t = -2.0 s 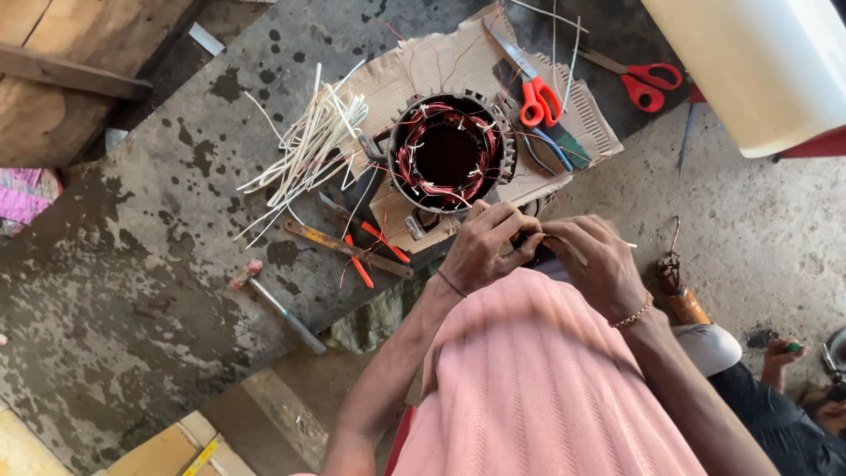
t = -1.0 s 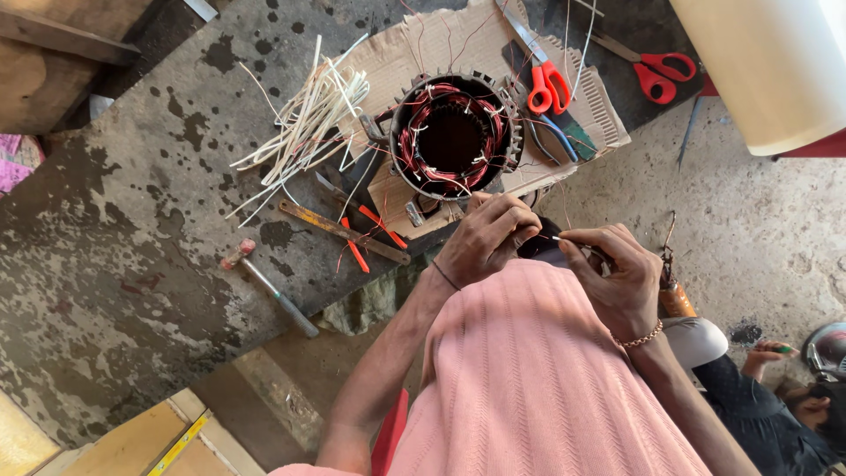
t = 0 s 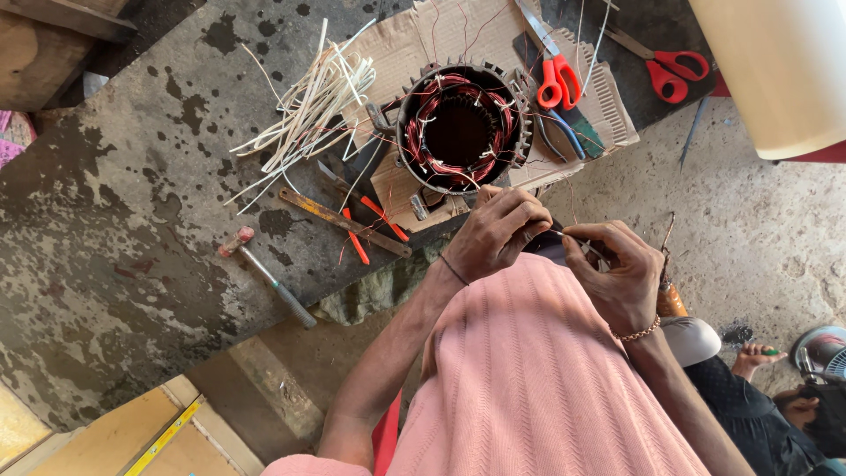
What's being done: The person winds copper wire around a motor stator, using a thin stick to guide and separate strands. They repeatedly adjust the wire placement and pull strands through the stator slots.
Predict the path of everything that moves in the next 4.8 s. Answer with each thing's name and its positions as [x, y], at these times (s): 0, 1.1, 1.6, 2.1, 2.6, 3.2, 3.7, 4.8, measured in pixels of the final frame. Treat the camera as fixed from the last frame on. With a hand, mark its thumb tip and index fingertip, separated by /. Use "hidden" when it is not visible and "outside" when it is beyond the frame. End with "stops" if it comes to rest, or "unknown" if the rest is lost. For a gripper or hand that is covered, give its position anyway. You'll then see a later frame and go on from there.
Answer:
white insulating sleeve: [584, 245] [552, 235] [520, 236] [509, 247] [498, 252] [492, 263] [482, 267] [446, 271]
thin flat stick: hidden [490, 243] [461, 249] [444, 258] hidden hidden hidden hidden
left hand: [547, 229]/[543, 221] [505, 223]/[508, 210] [478, 227]/[482, 219] [467, 235]/[468, 226] [457, 239]/[457, 233] [450, 252]/[451, 245] [444, 256]/[444, 249] [409, 269]/[409, 264]
right hand: [566, 243]/[572, 232] [544, 236]/[549, 224] [507, 236]/[513, 226] [490, 249]/[494, 235] [483, 249]/[486, 240] [476, 262]/[479, 251] [467, 262]/[471, 256] [440, 272]/[446, 262]

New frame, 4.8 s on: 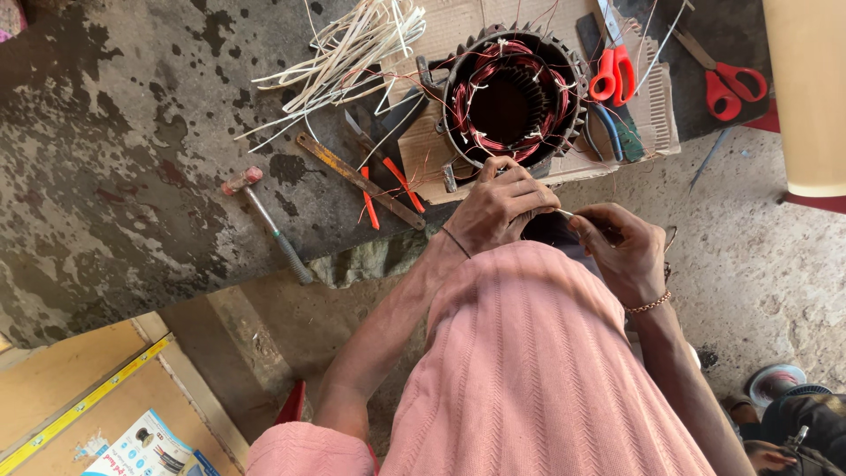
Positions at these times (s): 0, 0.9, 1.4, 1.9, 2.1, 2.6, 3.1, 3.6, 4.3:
white insulating sleeve: [587, 223] [575, 233] [585, 222] [591, 184] [591, 168] [561, 119] [560, 98] [556, 100] [541, 91]
left hand: [551, 214]/[554, 208] [542, 226]/[543, 217] [550, 200]/[550, 193] [553, 161]/[551, 152] [553, 148]/[554, 142] [529, 102]/[528, 93] [533, 88]/[531, 80] [524, 80]/[525, 73] [510, 83]/[511, 74]
right hand: [575, 223]/[579, 216] [554, 230]/[561, 221] [572, 218]/[579, 208] [579, 184]/[585, 175] [574, 163]/[580, 156] [557, 119]/[563, 114] [545, 93]/[549, 90] [542, 96]/[550, 91] [526, 90]/[532, 87]

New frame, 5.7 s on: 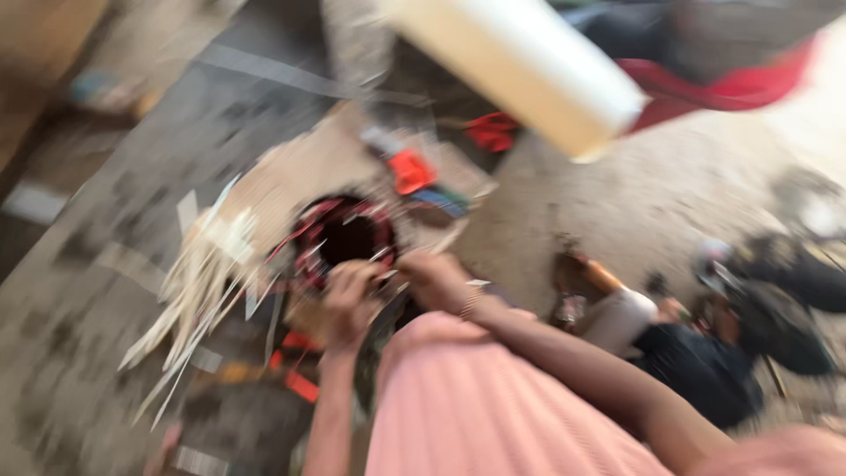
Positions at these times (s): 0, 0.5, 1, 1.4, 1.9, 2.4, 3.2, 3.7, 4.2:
left hand: [376, 282]/[377, 268] [389, 279]/[391, 273] [395, 296]/[395, 273] [399, 282]/[398, 277] [408, 295]/[408, 275] [402, 291]/[400, 284] [403, 283]/[398, 282] [405, 285]/[402, 280] [408, 284]/[406, 281]
right hand: [403, 269]/[400, 272] [401, 283]/[405, 275] [431, 278]/[423, 268] [422, 280]/[427, 271] [424, 287]/[421, 272] [416, 291]/[418, 279] [411, 289]/[411, 279] [419, 290]/[421, 281] [421, 287]/[423, 279]

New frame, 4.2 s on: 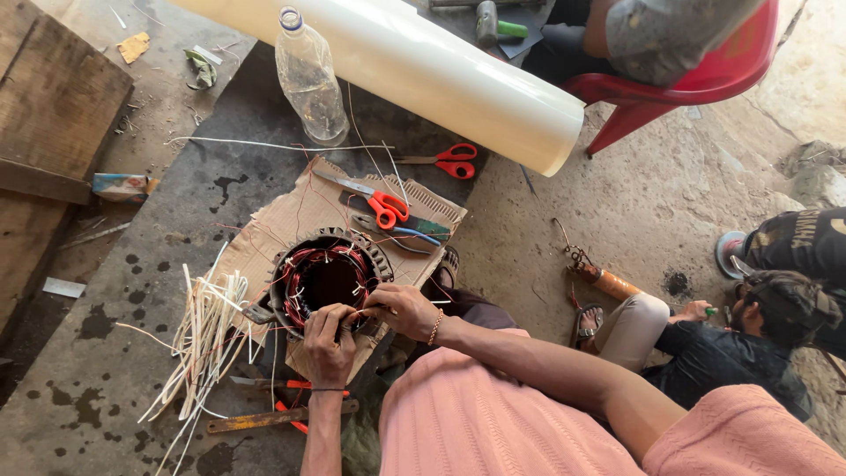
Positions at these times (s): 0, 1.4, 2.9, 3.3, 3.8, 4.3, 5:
white insulating sleeve: [390, 308] [415, 307] [551, 175] [551, 197] [528, 204] [531, 225] [543, 269]
thin flat stick: hidden hidden [419, 335] [424, 320] [437, 332] [482, 365] [414, 339]
left hand: [352, 312]/[349, 309] [358, 325]/[359, 319] [373, 322]/[367, 318] [391, 317]/[385, 313] [410, 327]/[404, 323] [435, 371]/[437, 370] [397, 371]/[391, 353]
right hand: [366, 314]/[368, 307] [456, 307]/[445, 299] [508, 220]/[498, 213] [517, 221]/[507, 218] [495, 232]/[488, 230] [474, 268]/[468, 260] [478, 295]/[472, 280]

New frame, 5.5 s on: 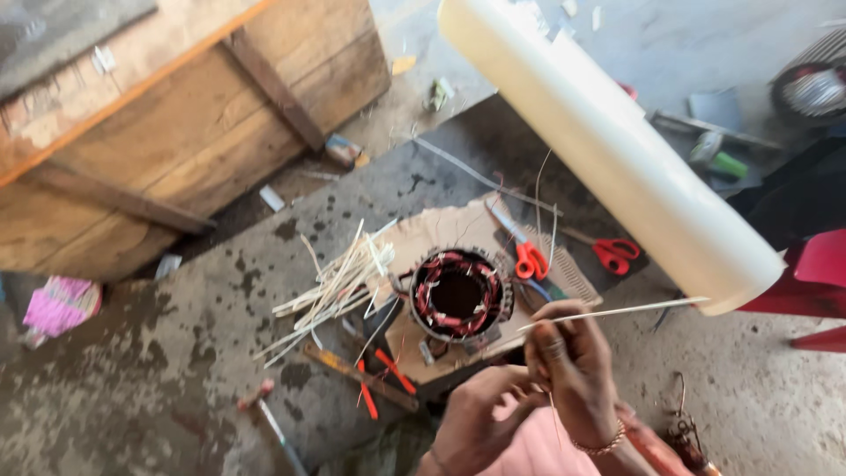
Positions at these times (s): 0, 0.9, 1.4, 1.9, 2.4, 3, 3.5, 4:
white insulating sleeve: [615, 311] [435, 293] [456, 294] [460, 298] [454, 298] [444, 299] [442, 303] [430, 311]
thin flat stick: [505, 344] [521, 377] [525, 391] [532, 384] [525, 387] [520, 383] [520, 384] [513, 379]
piece of copper wire: [554, 413] [538, 340] [561, 347] [556, 349] [549, 348] [540, 345] [535, 343] [528, 342]
left hand: [532, 390]/[529, 365] [475, 330]/[469, 308] [498, 319]/[499, 305] [506, 327]/[506, 310] [506, 329]/[507, 311] [503, 331]/[503, 313] [497, 330]/[497, 315] [498, 332]/[494, 319]
right hand: [536, 328]/[532, 321] [543, 349]/[542, 329] [550, 348]/[557, 334] [547, 349]/[555, 335] [546, 352]/[550, 336] [542, 350]/[546, 337] [536, 350]/[540, 337] [528, 343]/[536, 334]

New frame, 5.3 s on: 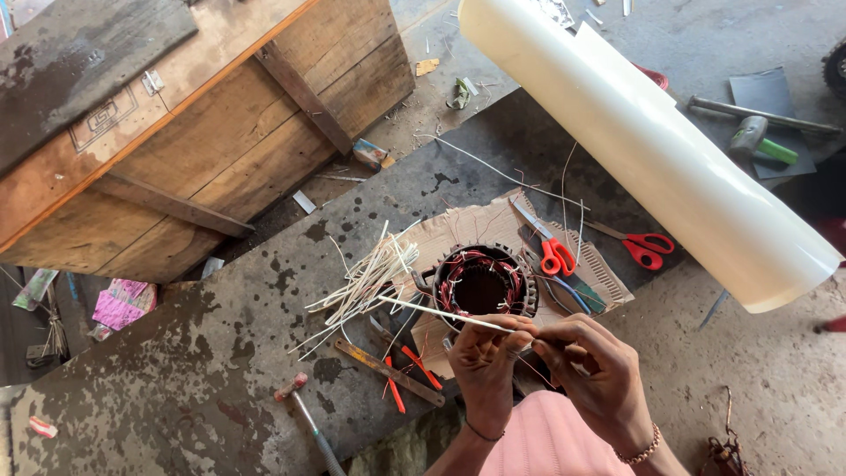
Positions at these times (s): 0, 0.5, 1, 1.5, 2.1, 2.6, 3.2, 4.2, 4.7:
white insulating sleeve: [452, 315] [455, 319] [458, 319] [453, 320] [448, 329] [450, 319] [449, 317] [446, 327] [445, 333]
piece of copper wire: [541, 341] [545, 345] [546, 344] [543, 343] [544, 340] [544, 341] [549, 347] [558, 357] [556, 356]
left hand: [524, 332]/[512, 324] [529, 338]/[519, 330] [533, 338]/[521, 329] [529, 337]/[516, 328] [531, 337]/[518, 330] [531, 336]/[525, 332] [526, 336]/[525, 335] [522, 342]/[522, 341] [523, 347]/[522, 344]

